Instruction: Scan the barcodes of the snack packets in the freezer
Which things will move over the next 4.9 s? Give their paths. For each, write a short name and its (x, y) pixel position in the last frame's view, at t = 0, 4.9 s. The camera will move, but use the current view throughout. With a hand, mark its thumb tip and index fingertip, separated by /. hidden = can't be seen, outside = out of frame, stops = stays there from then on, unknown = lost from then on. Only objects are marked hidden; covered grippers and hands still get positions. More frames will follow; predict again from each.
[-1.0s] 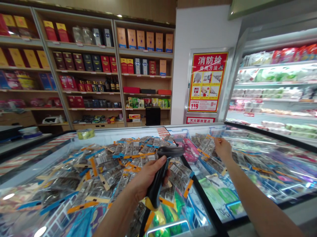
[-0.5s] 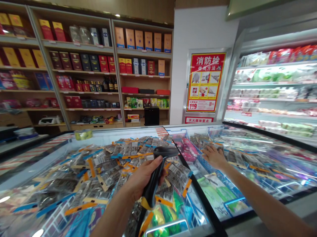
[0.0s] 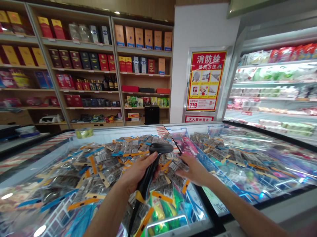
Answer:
left hand: (158, 152)/(158, 163) (167, 154)/(165, 165)

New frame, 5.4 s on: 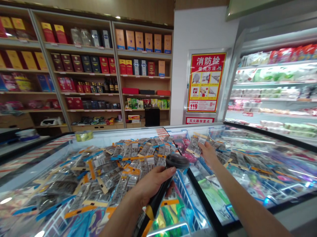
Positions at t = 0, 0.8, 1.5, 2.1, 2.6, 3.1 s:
black and yellow barcode scanner: (166, 179) (169, 177) (162, 173) (161, 171) (153, 168) (154, 170)
clear snack packet with orange edge: hidden hidden hidden hidden (179, 161) (191, 151)
left hand: (176, 167)/(171, 177) (177, 166)/(175, 177) (169, 160)/(168, 171) (167, 159)/(167, 170) (160, 156)/(159, 167) (162, 158)/(160, 167)

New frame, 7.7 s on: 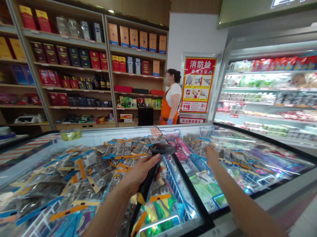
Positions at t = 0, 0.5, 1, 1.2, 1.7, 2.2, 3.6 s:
black and yellow barcode scanner: (154, 167) (148, 163) (148, 165) (148, 166) (154, 171) (161, 177) (151, 167)
clear snack packet with orange edge: hidden hidden hidden (167, 177) (185, 151) (190, 149) hidden
left hand: (162, 155)/(160, 165) (155, 152)/(154, 162) (157, 153)/(155, 163) (157, 154)/(156, 163) (163, 159)/(160, 167) (170, 164)/(168, 175) (158, 155)/(156, 164)

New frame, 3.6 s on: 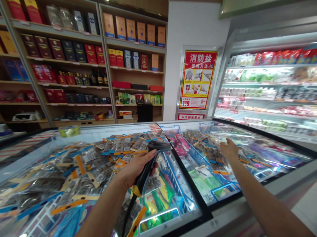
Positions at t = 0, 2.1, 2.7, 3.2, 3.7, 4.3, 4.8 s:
black and yellow barcode scanner: (150, 162) (143, 165) (153, 169) (158, 169) (161, 174) (163, 173) (165, 173)
left hand: (157, 151)/(155, 160) (153, 151)/(152, 162) (161, 155)/(161, 166) (165, 157)/(164, 167) (168, 158)/(166, 169) (170, 160)/(169, 171) (170, 158)/(172, 169)

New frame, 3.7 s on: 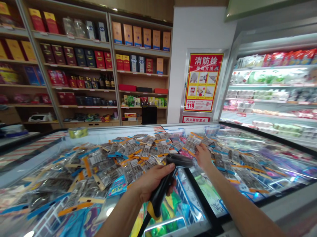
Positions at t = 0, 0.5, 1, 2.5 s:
black and yellow barcode scanner: (167, 179) (169, 179) (171, 178) (156, 161)
clear snack packet with orange edge: (192, 144) (193, 144) (193, 144) (215, 146)
left hand: (175, 163)/(173, 175) (177, 165)/(176, 177) (177, 163)/(178, 174) (166, 150)/(163, 162)
right hand: (196, 145)/(196, 143) (195, 145)/(197, 143) (195, 145)/(196, 143) (219, 145)/(218, 142)

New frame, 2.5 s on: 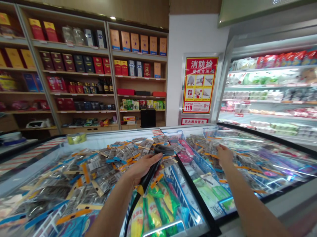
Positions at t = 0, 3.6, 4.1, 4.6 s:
black and yellow barcode scanner: (154, 165) (150, 172) (144, 170) (144, 170)
left hand: (163, 153)/(161, 165) (156, 159)/(158, 171) (148, 156)/(151, 169) (150, 158)/(152, 169)
right hand: (216, 146)/(216, 143) (224, 142)/(222, 140) unknown

